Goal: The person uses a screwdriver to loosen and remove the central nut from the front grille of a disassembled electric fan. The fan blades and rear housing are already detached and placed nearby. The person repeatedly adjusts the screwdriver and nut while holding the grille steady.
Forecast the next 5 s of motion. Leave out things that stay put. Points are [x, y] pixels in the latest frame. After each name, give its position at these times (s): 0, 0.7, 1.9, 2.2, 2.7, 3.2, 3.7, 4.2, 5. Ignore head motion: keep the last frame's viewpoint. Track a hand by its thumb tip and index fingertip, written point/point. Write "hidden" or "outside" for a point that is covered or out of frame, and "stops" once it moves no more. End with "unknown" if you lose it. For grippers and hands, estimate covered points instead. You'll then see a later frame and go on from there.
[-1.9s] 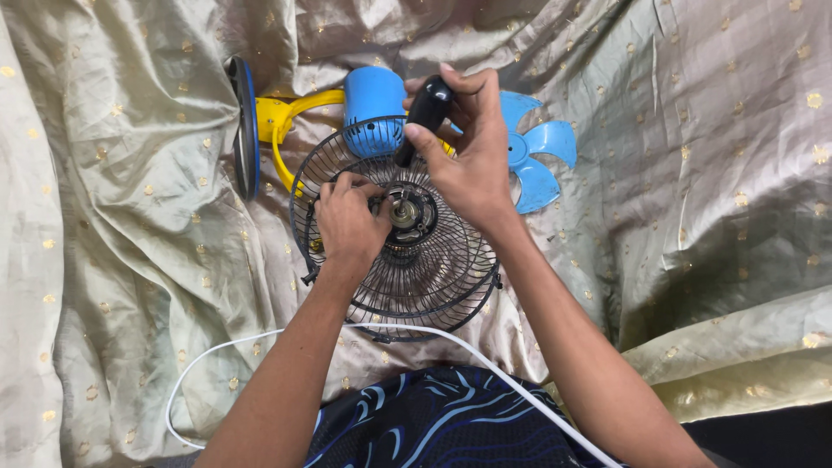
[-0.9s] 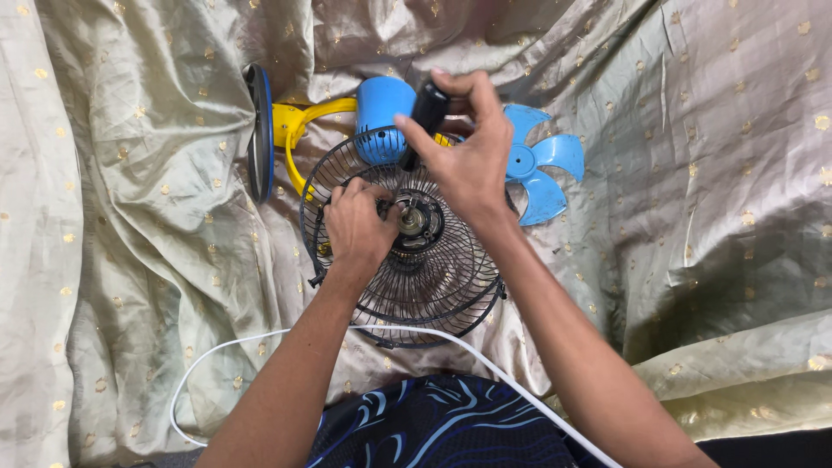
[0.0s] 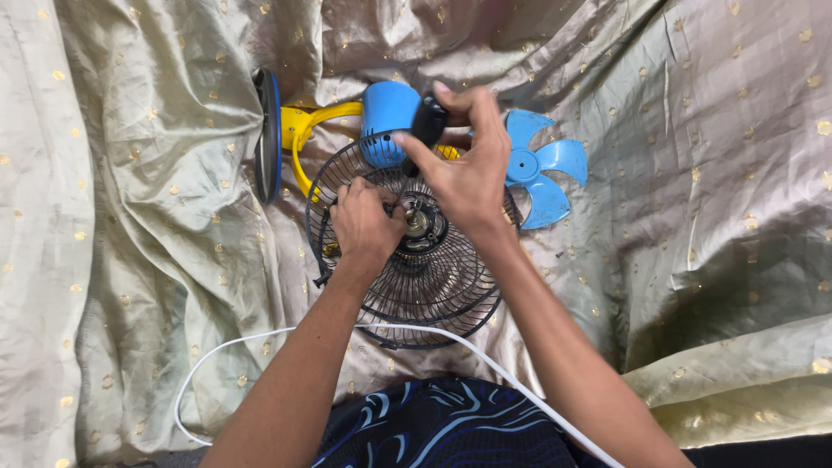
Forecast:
black-handled screwdriver: [420, 140] [409, 131] [421, 125] [419, 134] [428, 127] [417, 126] [407, 121] [417, 138] [392, 136]
right hand: [393, 132]/[439, 103] [381, 125]/[428, 92] [394, 100]/[439, 84] [398, 112]/[442, 97] [400, 104]/[451, 102] [391, 107]/[434, 85] [382, 112]/[423, 77] [398, 124]/[431, 87] [369, 136]/[399, 105]

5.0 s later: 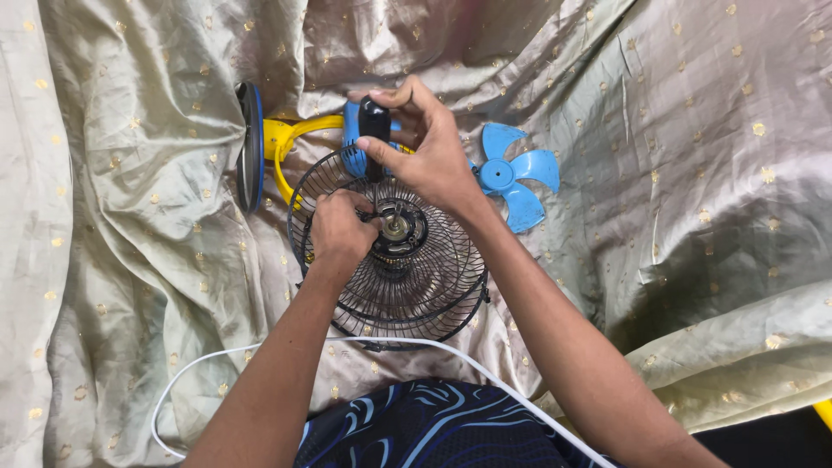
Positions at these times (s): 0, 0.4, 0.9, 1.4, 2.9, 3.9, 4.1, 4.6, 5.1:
black-handled screwdriver: [374, 140] [380, 137] [381, 145] [373, 137] [375, 140] [396, 129] [398, 125] [447, 113] [458, 157]
left hand: [380, 226]/[368, 212] [379, 224]/[367, 211] [381, 226]/[370, 213] [381, 223]/[370, 210] [381, 221]/[370, 206] [383, 219]/[373, 206] [381, 222]/[372, 205] [381, 224]/[372, 202] [421, 246]/[394, 200]
right hand: [352, 141]/[380, 112] [359, 143]/[389, 107] [367, 157]/[389, 115] [349, 143]/[383, 106] [347, 134]/[366, 101] [372, 117]/[410, 100] [372, 106]/[416, 99] [438, 93]/[462, 48] [453, 137]/[478, 102]

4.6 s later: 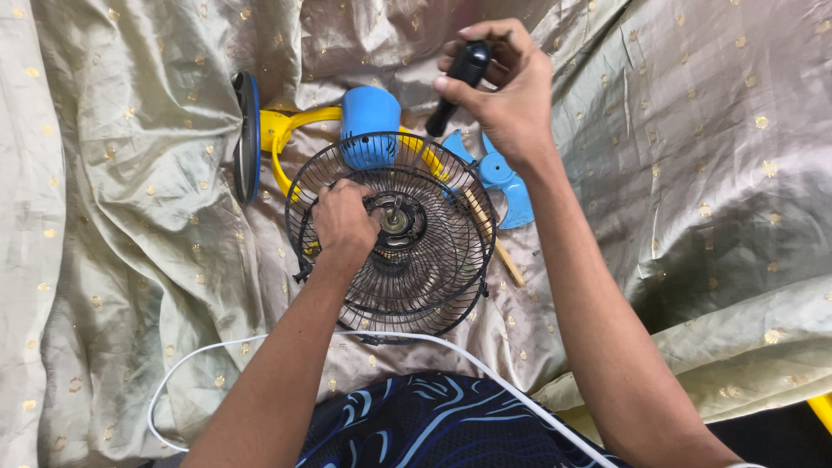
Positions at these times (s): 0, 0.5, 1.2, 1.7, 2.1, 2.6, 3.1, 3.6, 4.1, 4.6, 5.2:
black-handled screwdriver: [449, 104] [459, 149] [553, 156] [544, 254] [512, 277] [519, 277] [528, 278] [528, 272] [524, 274] [524, 283] [534, 270]
black rear fan grille with motor hub: [393, 220] [397, 223] [399, 215] [400, 218] [399, 215] [401, 218] [410, 211] [409, 208] [403, 213] [403, 220] [409, 198]
black front fan grille with logo cap: [393, 259] [393, 259] [393, 259] [393, 259] [393, 259] [393, 259] [393, 259] [393, 259] [393, 259] [393, 259] [430, 234]
left hand: [379, 216]/[370, 195] [419, 239]/[392, 192] [417, 262]/[388, 202] [411, 266]/[394, 208] [331, 212]/[321, 189] [317, 229]/[307, 226] [313, 219]/[312, 198] [312, 214]/[309, 193] [309, 224]/[308, 200] [317, 231]/[301, 204] [359, 268]/[359, 219]
right hand: [440, 83]/[464, 37] [454, 128]/[480, 93] [580, 105]/[602, 88] [503, 195]/[521, 187] [480, 232]/[479, 217] [483, 236]/[483, 218] [495, 232]/[496, 216] [495, 227]/[494, 210] [491, 233]/[492, 216] [505, 218]/[491, 235] [519, 223]/[521, 209]

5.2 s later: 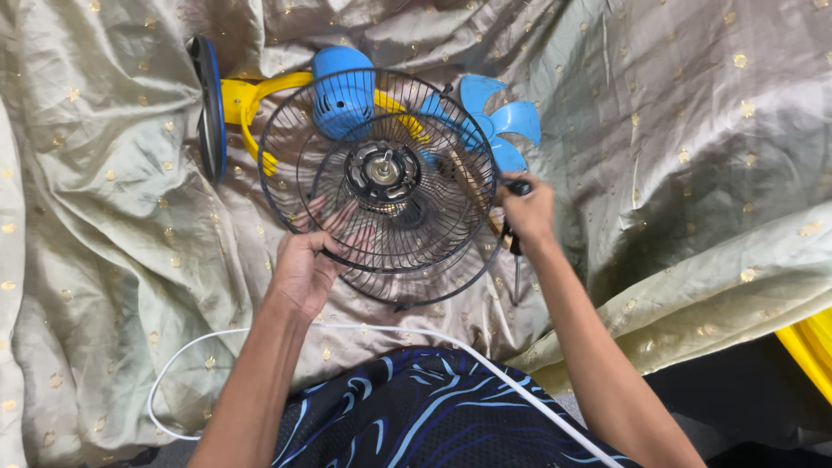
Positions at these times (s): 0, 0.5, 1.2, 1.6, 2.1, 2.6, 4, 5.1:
black-handled screwdriver: [515, 239] [604, 148] [522, 199] [459, 259] [521, 240] [523, 234] [485, 209] [492, 217]
black rear fan grille with motor hub: [382, 172] [381, 164] [378, 200] [373, 210] [371, 216] [370, 214] [368, 226] [367, 219]
black front fan grille with logo cap: [404, 211] [485, 184] [467, 131] [442, 164] [436, 187] [427, 183] [364, 197] [371, 191]
left hand: [333, 248]/[331, 197] [324, 235]/[341, 193] [317, 251]/[335, 223] [296, 224]/[307, 224] [296, 201]/[276, 201] [285, 190]/[261, 177] [257, 184]/[250, 173] [246, 202]/[250, 198]
right hand: [498, 192]/[500, 177] [565, 134]/[585, 138] [494, 166]/[505, 181] [406, 260]/[412, 262] [488, 170]/[495, 175] [467, 183]/[485, 197] [431, 158]/[440, 167] [434, 170]/[447, 161]

